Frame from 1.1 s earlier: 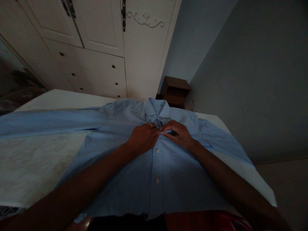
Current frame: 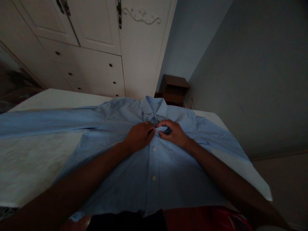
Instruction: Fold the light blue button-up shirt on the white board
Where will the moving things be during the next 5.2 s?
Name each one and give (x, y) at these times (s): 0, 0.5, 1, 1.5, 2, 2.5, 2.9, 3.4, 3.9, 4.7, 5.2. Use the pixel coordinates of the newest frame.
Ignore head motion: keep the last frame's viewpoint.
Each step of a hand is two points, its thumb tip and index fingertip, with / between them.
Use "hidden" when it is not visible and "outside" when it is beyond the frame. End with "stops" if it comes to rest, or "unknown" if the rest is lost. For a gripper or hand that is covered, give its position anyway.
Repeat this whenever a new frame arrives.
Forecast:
left hand: (155, 131)/(155, 133) (158, 132)/(158, 132) (158, 132)/(160, 130) (158, 131)/(160, 131) (157, 132)/(159, 131) (157, 132)/(159, 131) (157, 131)/(159, 130) (158, 130)/(159, 120) (158, 130)/(156, 120) (156, 131)/(154, 127) (156, 129)/(152, 124)
right hand: (160, 132)/(158, 128) (162, 131)/(161, 129) (164, 132)/(163, 129) (163, 130)/(163, 129) (164, 131)/(161, 129) (167, 129)/(162, 131) (168, 129)/(163, 132) (167, 127)/(164, 130) (165, 128)/(163, 127) (165, 127)/(162, 130) (160, 132)/(161, 128)

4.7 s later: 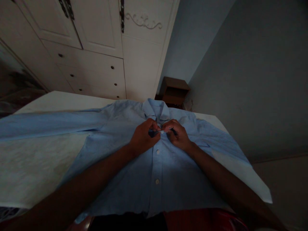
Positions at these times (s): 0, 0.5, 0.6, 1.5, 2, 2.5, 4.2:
light blue button-up shirt: (158, 155) (157, 154) (157, 154) (157, 155) (157, 155) (156, 154) (157, 171)
left hand: (158, 133)/(157, 130) (158, 131)/(154, 127) (158, 131)/(154, 126) (157, 129)/(154, 122) (155, 132)/(157, 128) (143, 120)/(143, 121) (79, 227)/(80, 212)
right hand: (167, 130)/(164, 132) (163, 134)/(163, 131) (161, 135)/(162, 132) (160, 134)/(161, 133) (161, 132)/(160, 129) (169, 128)/(163, 124) (210, 212)/(203, 203)

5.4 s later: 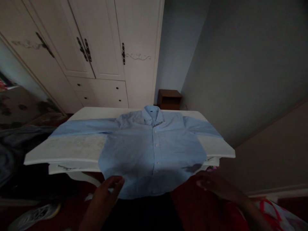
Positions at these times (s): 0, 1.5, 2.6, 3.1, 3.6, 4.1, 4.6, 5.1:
left hand: (125, 174)/(125, 178) (144, 122)/(149, 121) (150, 122)/(155, 119) (150, 123)/(153, 118) (152, 123)/(151, 125) (151, 120)/(153, 122) (151, 124)/(153, 124) (151, 123)/(153, 124)
right hand: (198, 179)/(193, 177) (158, 112)/(156, 112) (155, 121)/(154, 124) stops

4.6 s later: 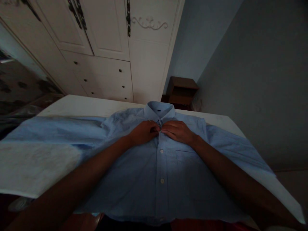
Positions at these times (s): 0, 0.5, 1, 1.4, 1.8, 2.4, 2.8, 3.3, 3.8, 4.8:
left hand: (157, 133)/(159, 133) (158, 131)/(160, 132) (159, 131)/(162, 131) (160, 130)/(162, 131) (160, 134)/(163, 128) (162, 136)/(163, 128) (162, 133)/(162, 127) (160, 132)/(161, 129) (159, 132)/(158, 129) (159, 131)/(159, 134)

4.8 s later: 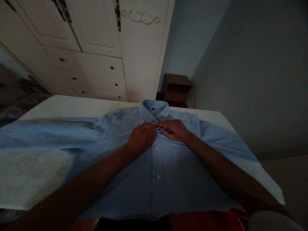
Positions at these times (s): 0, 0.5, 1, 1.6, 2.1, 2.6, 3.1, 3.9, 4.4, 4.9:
left hand: (154, 130)/(154, 133) (154, 130)/(152, 135) (153, 130)/(149, 133) (153, 129)/(146, 130) (154, 131)/(149, 131) (154, 129)/(150, 128) (153, 128)/(148, 125) (153, 128)/(150, 126) (152, 125)/(149, 123) (153, 124)/(148, 122)
right hand: (161, 129)/(157, 126) (161, 128)/(157, 126) (161, 129)/(155, 123) (160, 130)/(155, 117) (159, 130)/(156, 120) (160, 128)/(158, 120) (156, 131)/(157, 130) (155, 131)/(156, 133) (155, 130)/(156, 129) (157, 128)/(157, 129)

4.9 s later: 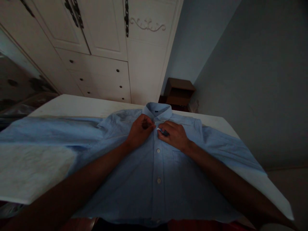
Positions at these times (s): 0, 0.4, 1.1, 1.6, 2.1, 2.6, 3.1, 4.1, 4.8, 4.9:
left hand: (155, 126)/(151, 124) (155, 130)/(153, 128) (154, 131)/(155, 128) (157, 134)/(156, 129) (151, 124)/(153, 123) (149, 121)/(154, 113) (153, 112)/(154, 111) (157, 113)/(158, 114) (154, 121)/(157, 116) (155, 119)/(157, 116)
right hand: (159, 131)/(159, 132) (159, 134)/(160, 133) (158, 134)/(159, 133) (159, 132)/(158, 133) (162, 127)/(158, 127) (162, 121)/(155, 110) (170, 121)/(166, 119) (160, 117)/(159, 117) (159, 122)/(157, 116) (160, 122)/(158, 117)

